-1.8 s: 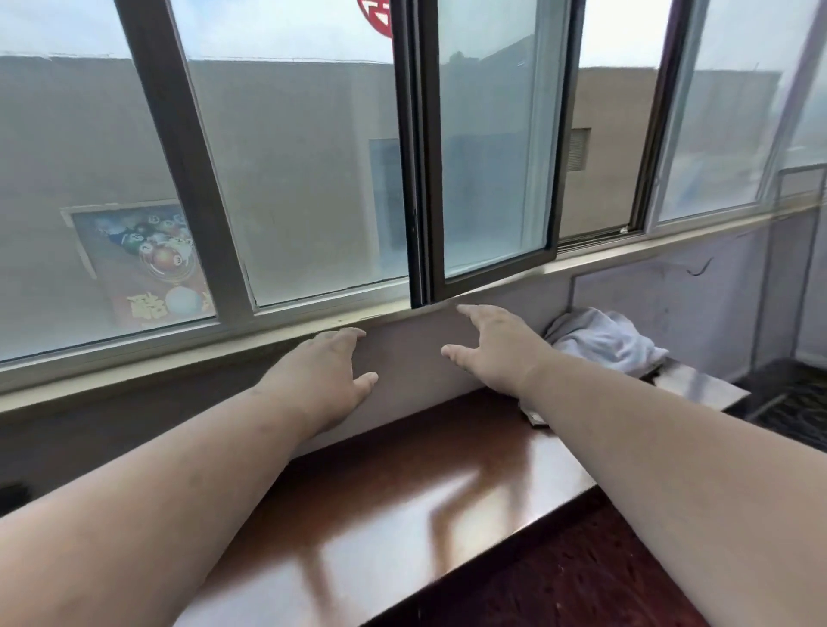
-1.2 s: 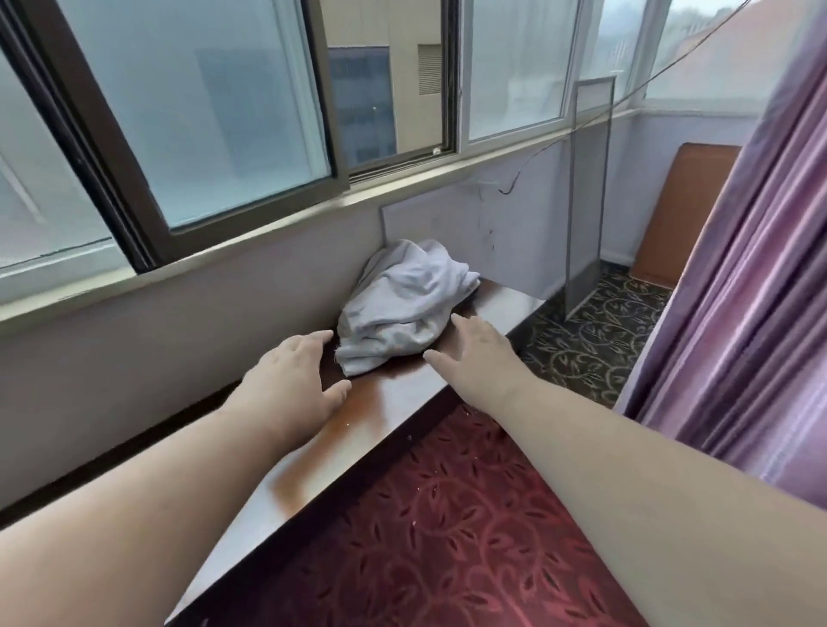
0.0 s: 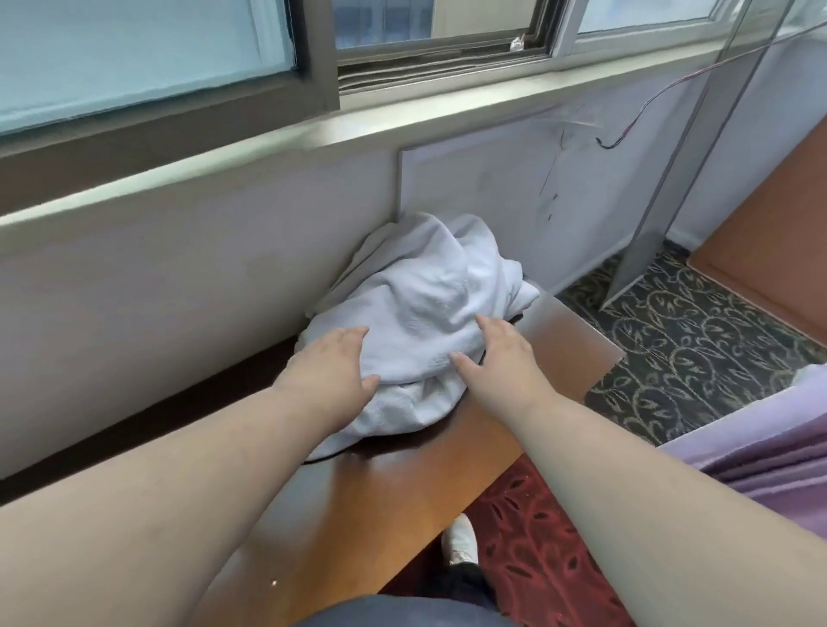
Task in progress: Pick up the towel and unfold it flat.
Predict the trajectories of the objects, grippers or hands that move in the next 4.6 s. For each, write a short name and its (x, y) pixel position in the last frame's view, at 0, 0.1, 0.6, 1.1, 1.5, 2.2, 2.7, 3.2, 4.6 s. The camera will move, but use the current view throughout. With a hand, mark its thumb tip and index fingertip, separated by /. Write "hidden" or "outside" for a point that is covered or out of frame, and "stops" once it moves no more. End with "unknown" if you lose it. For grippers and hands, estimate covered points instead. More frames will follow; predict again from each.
white towel: (413, 300) (413, 300) (423, 300) (419, 279) (361, 259) outside outside outside outside
left hand: (378, 369)/(362, 319) (389, 343)/(371, 297) (419, 307)/(381, 267) (402, 293)/(386, 275) (343, 279)/(321, 255) outside outside outside outside
right hand: (451, 352)/(478, 311) (445, 325)/(467, 288) (431, 290)/(436, 257) (439, 273)/(432, 256) (384, 255)/(373, 235) outside outside outside outside

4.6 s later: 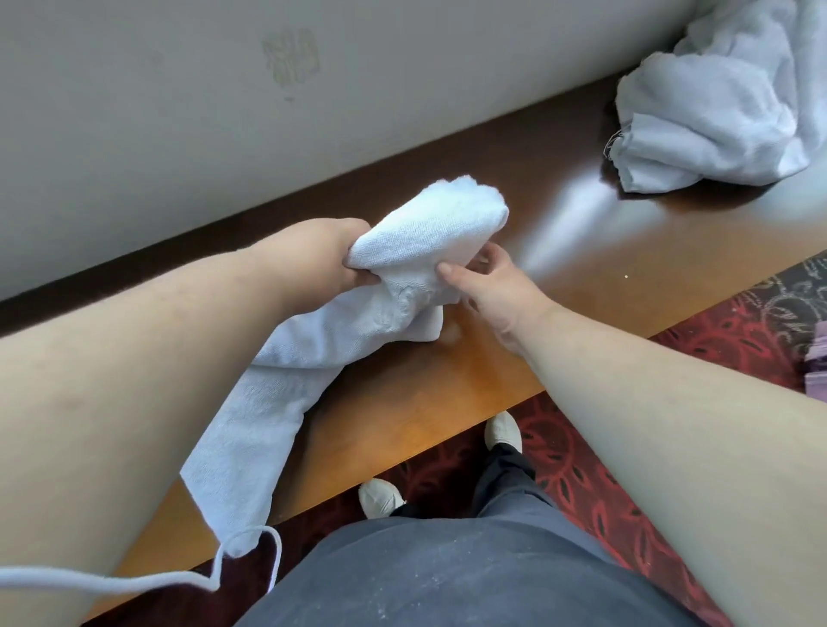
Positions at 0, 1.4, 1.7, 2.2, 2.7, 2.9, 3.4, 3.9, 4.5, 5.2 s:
white towel: (362, 317) (408, 262) (361, 289) (340, 303) (308, 308) (265, 316) (225, 349) (251, 332) (332, 313) (427, 302)
left hand: (380, 277)/(359, 267) (437, 325)/(415, 287) (353, 393)/(358, 316) (323, 365)/(319, 323) (207, 358)/(207, 307) (102, 338)/(128, 303) (51, 397)/(83, 372) (247, 394)/(244, 359) (307, 267)/(328, 246) (435, 156)/(441, 135)
right hand: (433, 263)/(460, 242) (496, 278)/(499, 293) (425, 281)/(430, 290) (366, 295)/(369, 314) (338, 220)/(321, 235) (285, 178)/(279, 200) (271, 242)/(272, 222) (403, 298)/(452, 250) (424, 271)/(433, 277) (527, 339)/(528, 329)

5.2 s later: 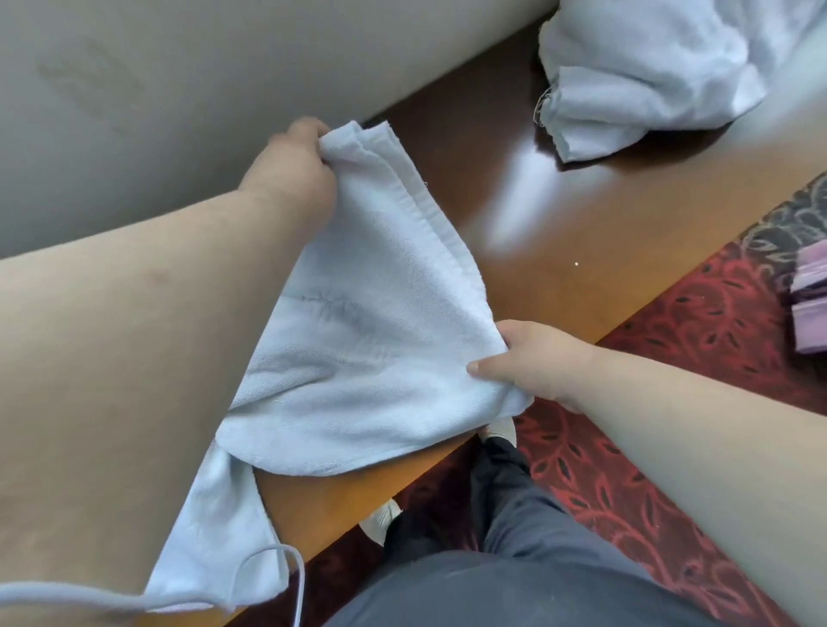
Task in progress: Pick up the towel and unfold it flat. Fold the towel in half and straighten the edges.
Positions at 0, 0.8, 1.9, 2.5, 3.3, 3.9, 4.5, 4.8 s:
white towel: (342, 343) (329, 307) (388, 319) (318, 344) (292, 381) (277, 429) (251, 422) (231, 417)
left hand: (318, 165)/(324, 136) (319, 221)/(326, 233) (431, 59)/(390, 82) (547, 357)/(548, 324) (229, 517)/(180, 497) (142, 542)/(136, 542) (91, 566)/(120, 557) (81, 578)/(123, 588)
right hand: (466, 365)/(468, 351) (453, 237)/(457, 249) (553, 293)/(541, 287) (560, 305)/(556, 306) (232, 453)/(190, 430) (43, 421)/(62, 409) (20, 383)/(18, 380) outside

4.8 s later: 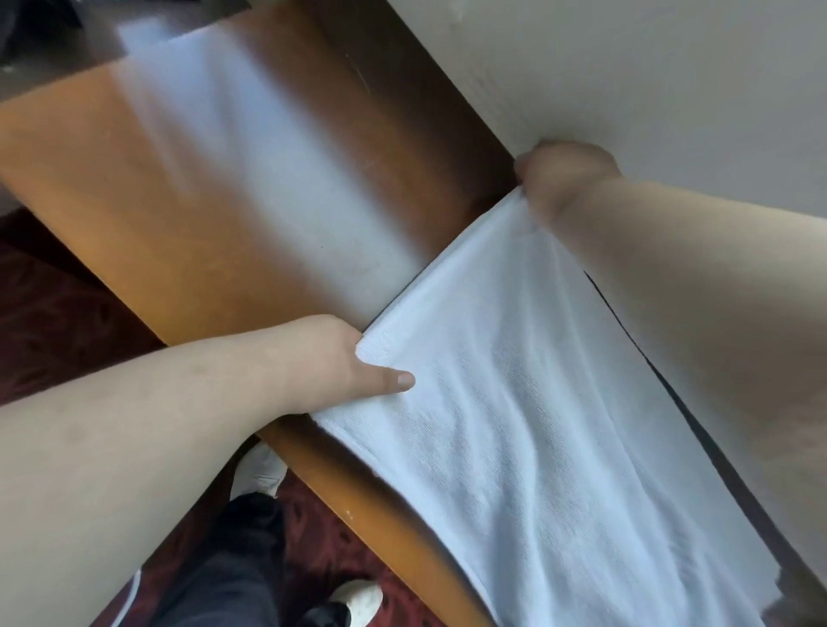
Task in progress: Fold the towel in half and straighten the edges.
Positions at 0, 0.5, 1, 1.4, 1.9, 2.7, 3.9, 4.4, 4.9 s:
white towel: (543, 452) (512, 414) (483, 383) (485, 386) (449, 412) (479, 403) (505, 423) (511, 424) (516, 425)
left hand: (414, 376)/(363, 384) (366, 319)/(318, 321) (320, 288)/(242, 306) (300, 278)/(250, 301) (248, 251)/(241, 271) (232, 322)/(215, 337) (347, 299)/(348, 292) unknown
right hand: (546, 191)/(535, 181) (538, 175)/(529, 176) (490, 148)/(481, 139) (465, 133)/(462, 95) (284, 245)/(281, 249) (326, 519)/(363, 463) (552, 496)/(525, 474) unknown

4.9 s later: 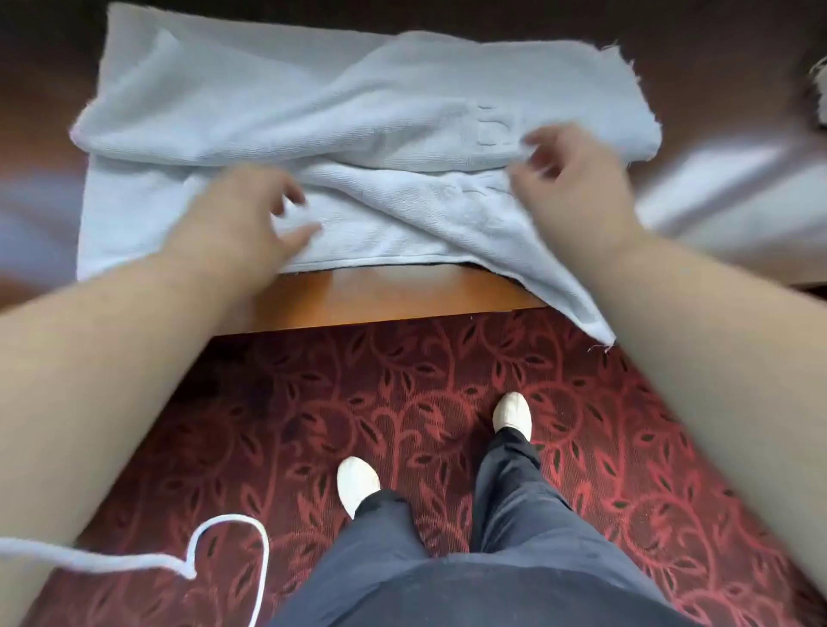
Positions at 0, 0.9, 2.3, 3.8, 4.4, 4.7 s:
white towel: (362, 155) (364, 138) (414, 121) (443, 140) (386, 155) (375, 157)
left hand: (315, 225)/(297, 196) (290, 231)/(309, 212) (498, 196)/(497, 189) (433, 91)/(454, 82) (499, 251)/(495, 239) (503, 252)/(482, 238)
right hand: (513, 169)/(522, 141) (599, 187)/(582, 184) (594, 168)/(602, 139) outside (604, 169)/(604, 182) (595, 150)/(598, 162)

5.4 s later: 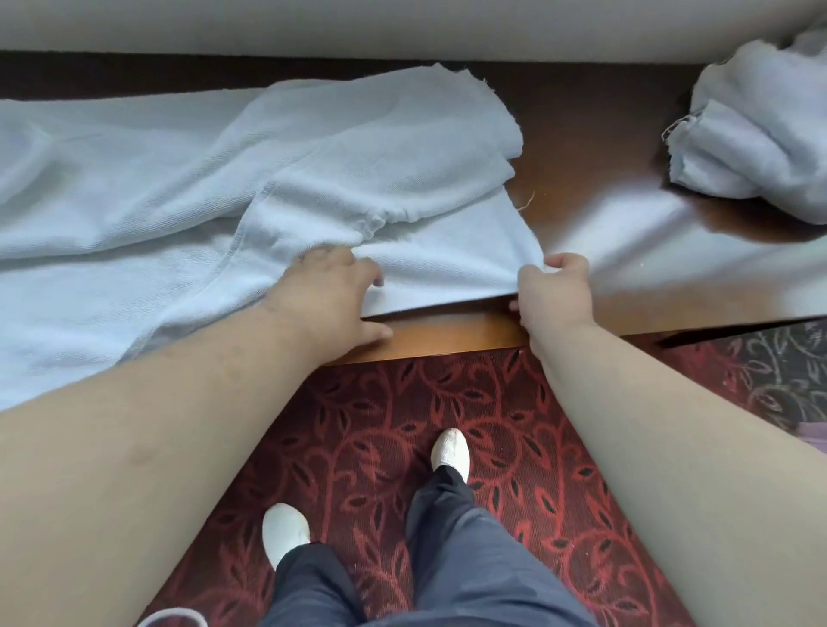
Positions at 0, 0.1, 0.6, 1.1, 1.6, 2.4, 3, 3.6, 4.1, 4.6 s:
white towel: (258, 213) (261, 214) (253, 213) (255, 207) (252, 215) (252, 228) (286, 225) (265, 233) (277, 236) (253, 221)
left hand: (390, 326)/(378, 283) (371, 324)/(356, 298) (163, 348)/(201, 323) (299, 239)/(266, 212) (299, 263)/(287, 261) (168, 348)/(199, 322) (250, 332)/(235, 312) (186, 211)/(185, 204) (56, 152)/outside outside
right hand: (534, 276)/(544, 259) (534, 280)/(546, 264) (537, 288)/(554, 265) (445, 185)/(451, 142) (355, 197)/(347, 195) (534, 315)/(521, 299) (391, 189)/(394, 174) (265, 153)/(243, 139) (314, 155)/(322, 125) (386, 146)/(388, 125)

